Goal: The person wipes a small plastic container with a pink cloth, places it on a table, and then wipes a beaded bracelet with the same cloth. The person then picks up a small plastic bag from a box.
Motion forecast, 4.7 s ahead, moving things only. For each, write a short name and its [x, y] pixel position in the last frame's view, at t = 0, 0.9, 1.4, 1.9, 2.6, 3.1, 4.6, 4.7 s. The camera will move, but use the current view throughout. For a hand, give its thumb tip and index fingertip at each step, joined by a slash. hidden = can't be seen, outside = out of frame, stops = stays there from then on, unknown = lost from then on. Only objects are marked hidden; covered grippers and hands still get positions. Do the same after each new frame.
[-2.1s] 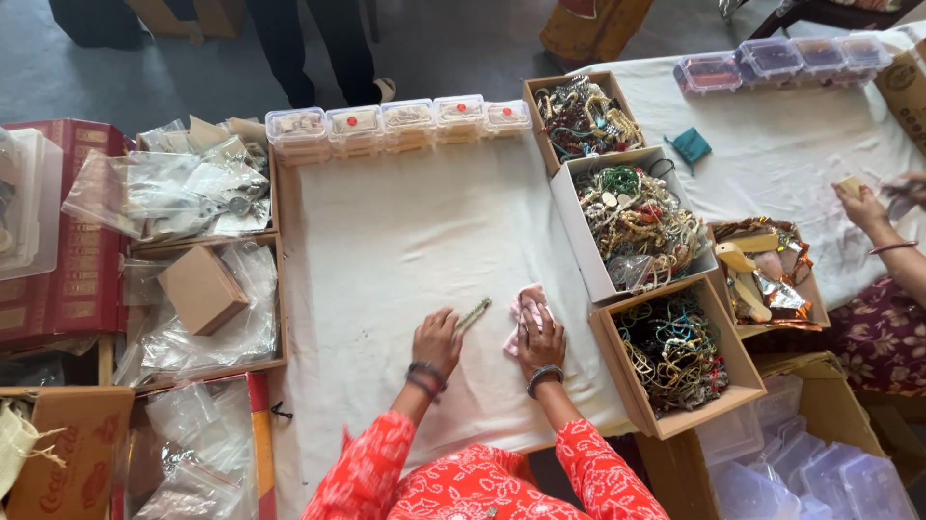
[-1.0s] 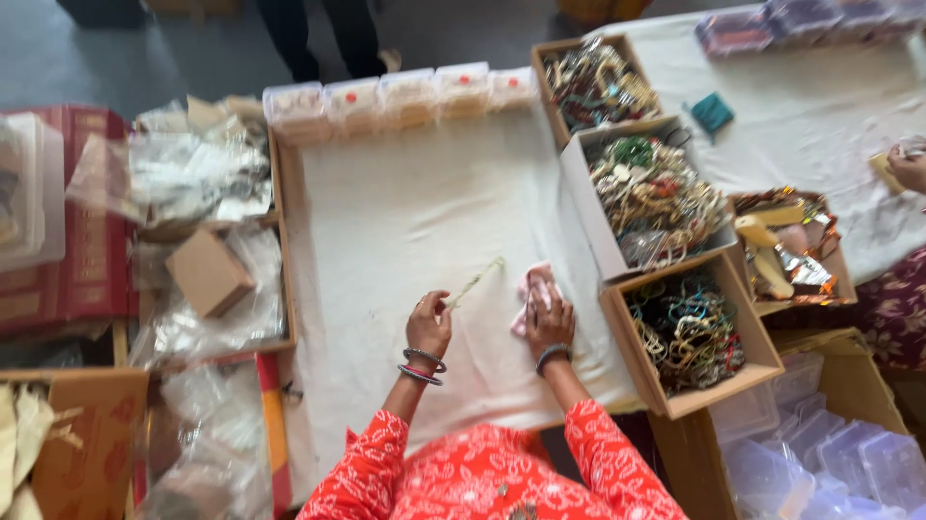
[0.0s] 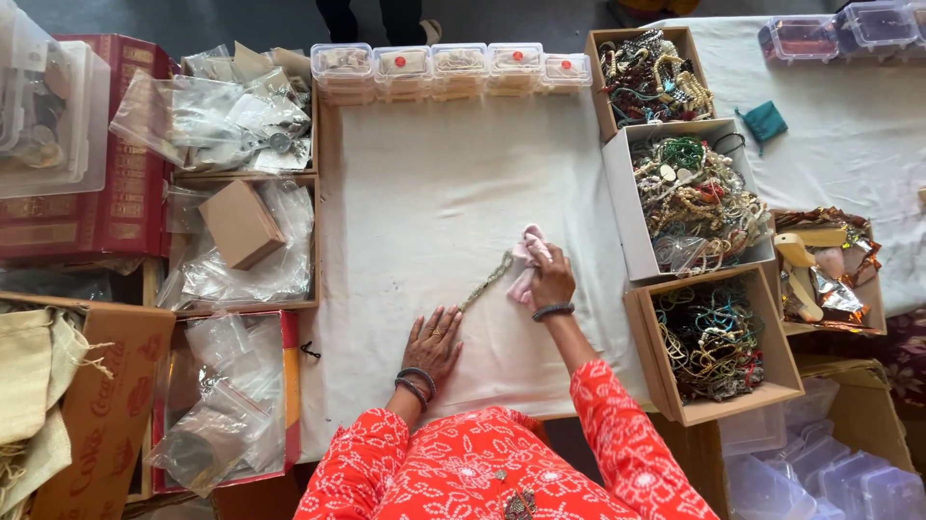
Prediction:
greenish beaded bracelet strand: [486, 283] [494, 278] [501, 272] [490, 279] [476, 288] [474, 295] [502, 267] [503, 265]
pink cloth: [528, 260] [467, 296] [559, 279] [561, 280] [555, 282] [498, 250] [566, 281] [564, 281]
left hand: [459, 343]/[459, 312] [456, 344]/[456, 314] [490, 303]/[485, 281] [528, 258]/[520, 258] [459, 353]/[457, 322] [456, 350]/[455, 318] [494, 285]/[489, 279] [500, 271]/[494, 268]
right hand: [537, 266]/[531, 248] [484, 305]/[468, 295] [535, 304]/[559, 272] [546, 298]/[560, 275] [552, 295]/[554, 279] [507, 275]/[499, 248] [556, 303]/[561, 283] [556, 304]/[562, 285]

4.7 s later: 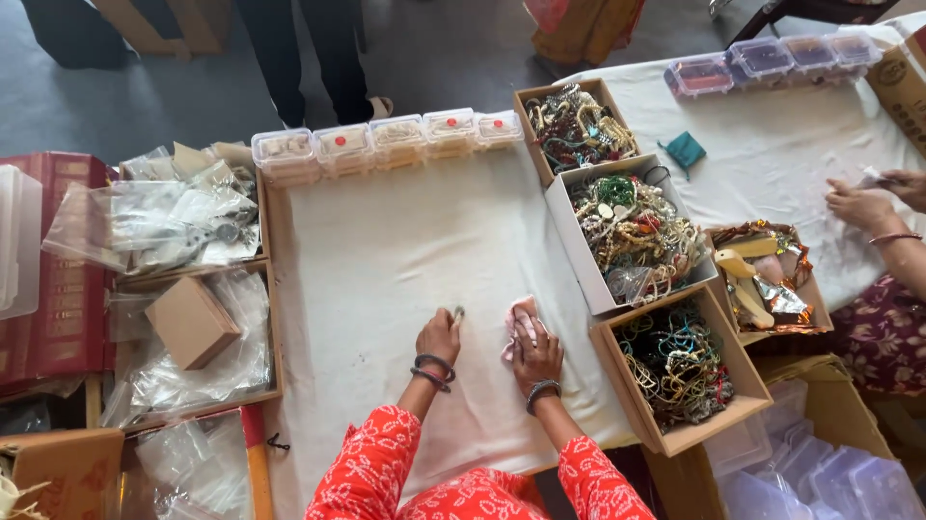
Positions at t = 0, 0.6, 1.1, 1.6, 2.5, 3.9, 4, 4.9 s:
greenish beaded bracelet strand: [459, 313] [444, 337] [440, 337] [453, 336] [464, 324] [456, 340] [450, 348] [473, 323]
pink cloth: [519, 319] [518, 321] [504, 322] [488, 290] [425, 350] [498, 295] [485, 307] [533, 321]
left hand: [457, 319]/[450, 318] [429, 372]/[423, 357] [434, 399]/[427, 368] [432, 397]/[428, 378] [429, 394]/[425, 375] [426, 397]/[423, 378] [426, 396]/[424, 377] [469, 337]/[460, 321]
right hand: [516, 343]/[518, 323] [514, 346]/[515, 324] [497, 340]/[497, 323] [490, 314]/[481, 289] [436, 368]/[418, 357] [499, 315]/[495, 293] [486, 327]/[485, 307] [529, 342]/[527, 320]

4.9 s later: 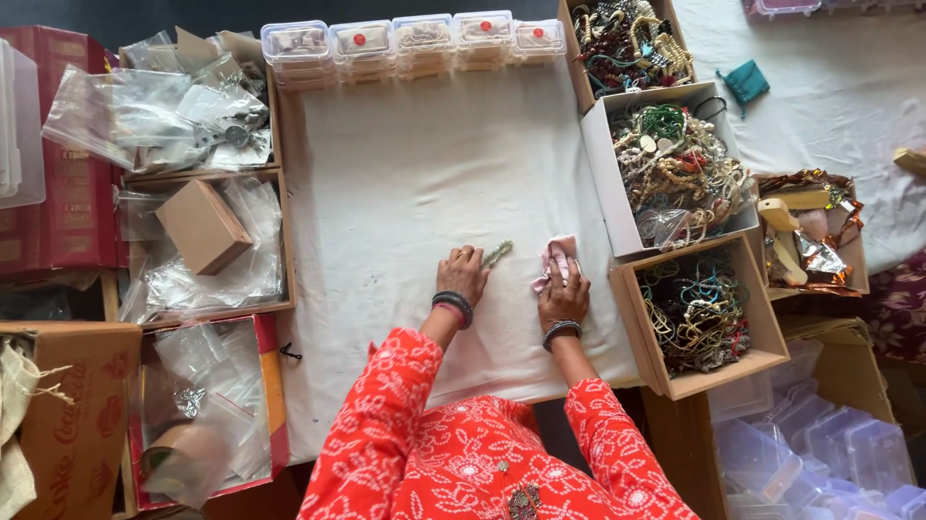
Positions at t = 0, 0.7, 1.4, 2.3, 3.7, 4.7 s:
greenish beaded bracelet strand: [495, 256] [510, 215] [457, 248] [452, 285] hidden [436, 284]
pink cloth: [557, 260] [554, 260] [459, 274] [460, 245] [548, 264] [433, 259]
left hand: [489, 269]/[481, 252] [516, 221]/[511, 206] [452, 341]/[450, 313] [443, 339]/[446, 315] [485, 229]/[496, 218] [437, 348]/[433, 318]
right hand: [550, 281]/[551, 258] [548, 282]/[549, 259] [471, 291]/[462, 276] [475, 257]/[460, 248] [543, 289]/[544, 262] [454, 262]/[434, 259]

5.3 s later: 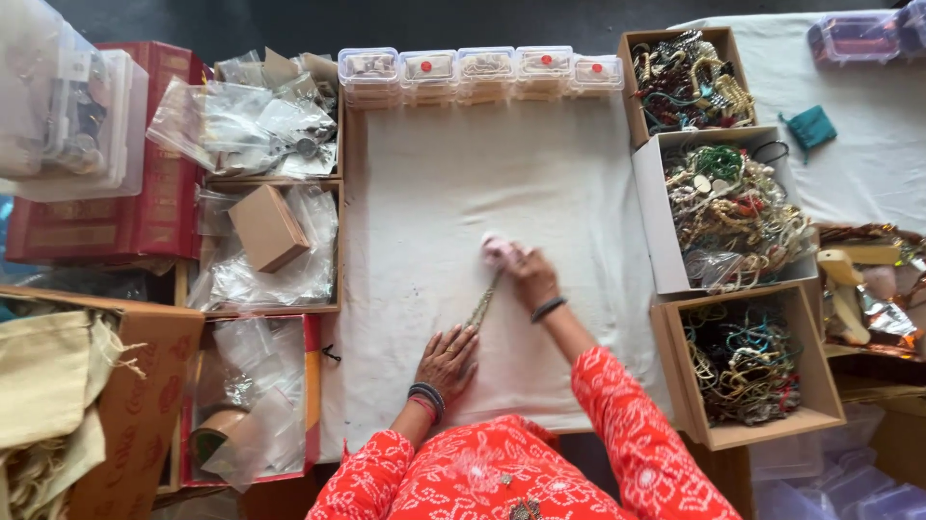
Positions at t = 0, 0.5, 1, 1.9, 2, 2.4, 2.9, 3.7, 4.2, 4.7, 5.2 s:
greenish beaded bracelet strand: [483, 300] [487, 302] [515, 275] [540, 237] [507, 275] [504, 268] [500, 288] [514, 278] [507, 294] stops
pink cloth: [498, 251] [505, 258] [593, 291] [591, 291] [589, 290] [509, 296] [531, 244] [481, 305] [538, 249] [559, 251] [613, 285]
left hand: [473, 366]/[474, 335] [473, 365]/[476, 334] [514, 304]/[508, 285] [517, 282]/[509, 272] [500, 326]/[491, 309] [485, 361]/[486, 327] stops
right hand: [519, 262]/[505, 250] [522, 270]/[503, 259] [579, 314]/[584, 293] [576, 314]/[582, 292] [575, 314]/[580, 291] [515, 315]/[505, 301] [529, 265]/[530, 250] [496, 321]/[479, 316] [546, 267]/[540, 252] [570, 271]/[562, 253] [520, 314]/[514, 308]

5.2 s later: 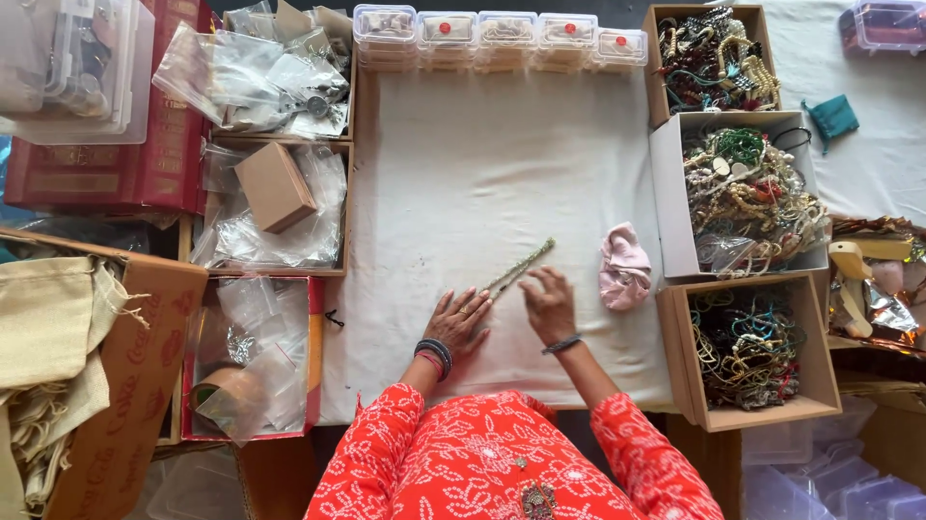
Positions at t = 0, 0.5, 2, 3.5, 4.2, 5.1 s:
greenish beaded bracelet strand: [519, 269] [518, 266] [514, 295] [489, 289] stops
left hand: [486, 329]/[489, 298] [485, 330]/[488, 298] [486, 295]/[487, 299] [464, 262]/[486, 257] [494, 289]/[501, 299] [503, 300]/[506, 290]
right hand: [526, 291]/[521, 284] [505, 291]/[502, 286] [549, 276]/[545, 272] [506, 308]/[506, 301] [505, 291]/[505, 282] [510, 291]/[502, 271]

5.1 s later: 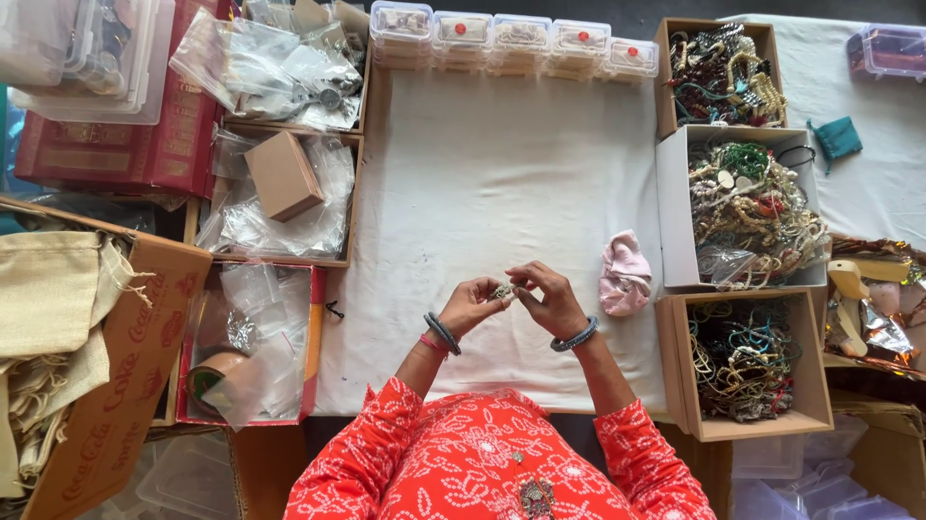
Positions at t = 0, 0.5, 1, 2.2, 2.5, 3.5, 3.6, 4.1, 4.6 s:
greenish beaded bracelet strand: [501, 292] [501, 287] [502, 286] [513, 241] [498, 250] stops
small clear plastic bag: [253, 381] [253, 381] [253, 381] [253, 381] [253, 381] [238, 425] [235, 423] [236, 369] [236, 357]
left hand: [507, 300]/[510, 291] [488, 282]/[499, 283] [496, 289]/[491, 282] [505, 247]/[499, 239] [477, 272]/[475, 267] [290, 419]/[291, 412] [253, 433]/[249, 431] [276, 381]/[236, 369] [282, 375]/[255, 356]
right hand: [515, 291]/[508, 270] [513, 289]/[507, 271] [509, 292]/[509, 271] [524, 244]/[529, 231] [544, 247]/[548, 234] [515, 282]/[514, 267] [514, 284]/[513, 268] [495, 278]/[496, 259] [311, 316]/[285, 305]

